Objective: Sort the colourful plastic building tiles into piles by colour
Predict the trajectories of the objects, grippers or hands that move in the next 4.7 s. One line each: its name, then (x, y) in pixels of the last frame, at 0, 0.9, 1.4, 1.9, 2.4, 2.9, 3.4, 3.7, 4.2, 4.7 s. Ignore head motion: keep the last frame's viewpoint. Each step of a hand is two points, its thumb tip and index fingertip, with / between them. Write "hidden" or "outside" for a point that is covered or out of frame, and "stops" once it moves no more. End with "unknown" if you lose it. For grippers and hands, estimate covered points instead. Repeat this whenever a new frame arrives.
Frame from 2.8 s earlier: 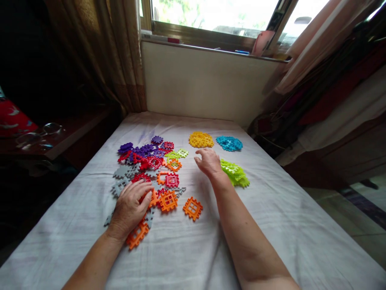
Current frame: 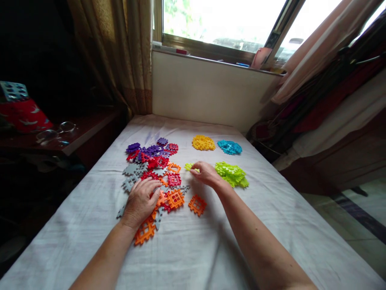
pile of lime green tiles: (232, 175) (232, 175) (232, 175) (235, 176) (249, 174) (255, 172) (252, 175) stops
orange window tile: (197, 205) (197, 205) (197, 205) (197, 205) (197, 205) (197, 205) (194, 207) (193, 200) (190, 190) (190, 190)
orange square tile: (175, 199) (175, 199) (175, 199) (175, 199) (175, 199) (175, 199) (175, 199) (172, 178) (185, 174) (185, 174)
orange plastic tile: hidden hidden hidden hidden hidden hidden (158, 200) (158, 200) (159, 197) (191, 179)
orange window tile: (145, 232) (145, 232) (145, 232) (145, 232) (145, 232) (145, 232) (145, 232) (145, 232) (149, 216) (185, 199)
left hand: (157, 190)/(161, 187) (158, 190)/(161, 187) (158, 190)/(161, 187) (158, 190)/(161, 187) (159, 191)/(161, 187) (159, 190)/(160, 187) (155, 185)/(158, 182) (144, 179)/(150, 175) (153, 214)/(151, 188) (165, 149)/(161, 147)
right hand: (191, 171)/(190, 173) (242, 166)/(238, 166) (192, 171)/(192, 167) (214, 176)/(216, 166) (222, 169)/(221, 167) (234, 165)/(233, 161) (184, 220)/(181, 190) (174, 187)/(177, 172) (192, 174)/(187, 170) (197, 171)/(191, 169)

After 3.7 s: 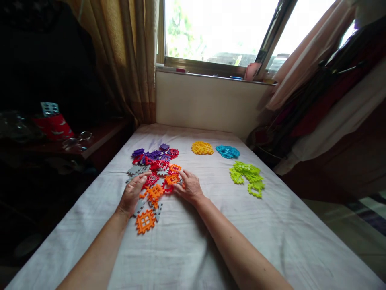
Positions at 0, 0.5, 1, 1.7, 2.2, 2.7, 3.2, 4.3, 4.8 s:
orange window tile: (190, 199) (188, 189) (188, 189) (188, 189) (188, 189) (188, 189) (188, 189) (188, 189) (190, 192)
orange square tile: (173, 180) (185, 177) stops
orange plastic tile: (155, 193) (158, 191) (182, 173) (182, 173) (182, 173) (182, 173) (182, 173) (172, 200) (167, 199)
orange window tile: (145, 222) (150, 208) (177, 189) (177, 189) (177, 189) (177, 189) (177, 189) hidden hidden
pile of mixed-colour tiles: (154, 171) (154, 173) (161, 171) (161, 175) (158, 180) (160, 180) (162, 180) (163, 177) (160, 177)
left hand: (146, 178)/(152, 175) (155, 211)/(153, 188) (165, 153)/(163, 152) (172, 162)/(169, 157) (151, 155)/(145, 151) (161, 155)/(158, 156) (172, 164)/(169, 165) (169, 210)/(170, 192) (163, 206)/(161, 191)
right hand: (174, 188)/(176, 174) (190, 175)/(186, 173) (194, 172)/(189, 171) (193, 172)/(188, 171) (193, 173)/(188, 172) (192, 172)/(187, 172) (192, 172)/(187, 171) (196, 178)/(193, 176) (190, 197)/(191, 191)

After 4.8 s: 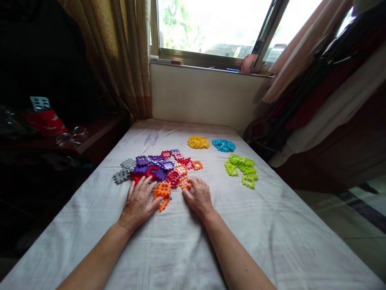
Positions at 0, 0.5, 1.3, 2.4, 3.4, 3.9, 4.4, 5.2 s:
orange window tile: (185, 184) (211, 179) (212, 180) hidden hidden hidden hidden hidden
orange plastic tile: (163, 190) (163, 190) (167, 195) (214, 180) hidden hidden hidden hidden
orange triangular tile: (164, 203) (164, 203) (164, 203) (166, 200) (209, 183) (208, 185) hidden hidden
orange window tile: hidden hidden hidden (160, 206) (166, 205) (171, 203) (208, 181) hidden
left hand: (159, 197)/(157, 183) (158, 197)/(158, 187) (160, 202)/(162, 191) (163, 202)/(166, 185) (164, 210)/(167, 196) (169, 210)/(173, 195) (162, 202)/(167, 189) (163, 203)/(167, 200)
right hand: (185, 189)/(187, 183) (210, 182)/(213, 176) (169, 202)/(169, 190) (174, 197)/(171, 194) (214, 177)/(210, 174) (175, 199)/(172, 195) (211, 178)/(211, 175) (196, 169)/(197, 165)

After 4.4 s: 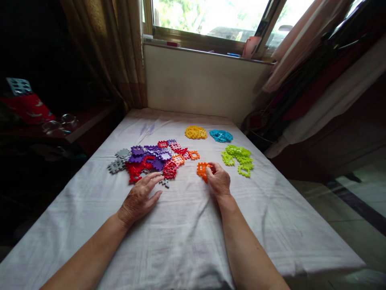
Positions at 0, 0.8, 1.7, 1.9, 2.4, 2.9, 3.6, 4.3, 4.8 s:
orange square tile: (177, 160) (177, 160) (177, 160) (177, 160) (179, 158) (212, 167) hidden hidden hidden
orange frame tile: (194, 155) (192, 156) (217, 170) hidden hidden hidden hidden hidden hidden
left hand: (158, 191)/(163, 179) (159, 192)/(164, 189) (170, 187)/(171, 174) (157, 187)/(161, 179) (152, 183)/(150, 186) (148, 180)/(148, 181) (133, 170)/(135, 171) (123, 167)/(125, 164) (125, 168)/(127, 165)
right hand: (208, 168)/(207, 165) (192, 160)/(193, 156) (212, 171)/(213, 169) (198, 168)/(196, 165) (185, 162)/(183, 162) (219, 162)/(216, 163) (170, 166)/(167, 167) (172, 172)/(171, 171) (174, 169)/(173, 168)

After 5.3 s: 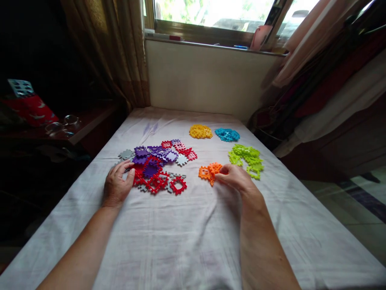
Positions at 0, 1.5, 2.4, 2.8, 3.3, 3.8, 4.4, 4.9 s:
orange plastic tile: hidden (159, 162) (173, 161) (190, 167) (214, 170) hidden hidden hidden
orange plastic tile: hidden hidden hidden hidden (157, 164) (159, 162) (165, 162) (205, 173)
left hand: (132, 169)/(134, 165) (161, 165)/(161, 158) (169, 165)/(167, 165) (176, 177)/(175, 171) (158, 181)/(156, 184) (156, 166)/(154, 166) (164, 168)/(161, 167) (205, 181)/(203, 177)
right hand: (218, 174)/(220, 175) (184, 175)/(186, 179) (186, 171)/(186, 171) (195, 166)/(192, 158) (220, 172)/(217, 171) (227, 160)/(224, 161) (232, 158)/(229, 158) (228, 159)/(224, 159)

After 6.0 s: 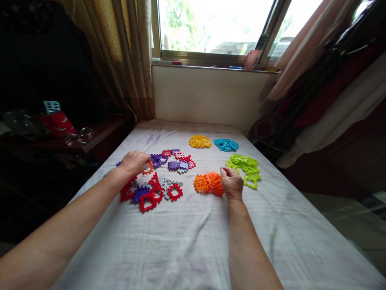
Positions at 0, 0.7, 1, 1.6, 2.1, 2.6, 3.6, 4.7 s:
pile of orange tiles: (209, 184) (207, 182) (206, 173) (208, 154) (210, 158) stops
red frame tile: (174, 193) (174, 193) (174, 193) (174, 193) (174, 193) (174, 193) (183, 188) (206, 178)
pile of mixed-colour tiles: (154, 175) (154, 175) (154, 175) (154, 175) (154, 175) (153, 177) (162, 174) (162, 173)
left hand: (150, 165)/(150, 167) (184, 179)/(192, 174) (164, 178)/(169, 173) (156, 175)/(161, 170) (136, 164)/(138, 161) (146, 166)/(143, 161) (152, 183)/(152, 174) (125, 179)/(126, 173)
right hand: (222, 170)/(220, 170) (199, 182)/(211, 169) (196, 176)/(204, 166) (202, 155)/(210, 149) (183, 153)/(186, 146) (169, 162)/(169, 159) (181, 192)/(180, 187) (205, 182)/(202, 179)

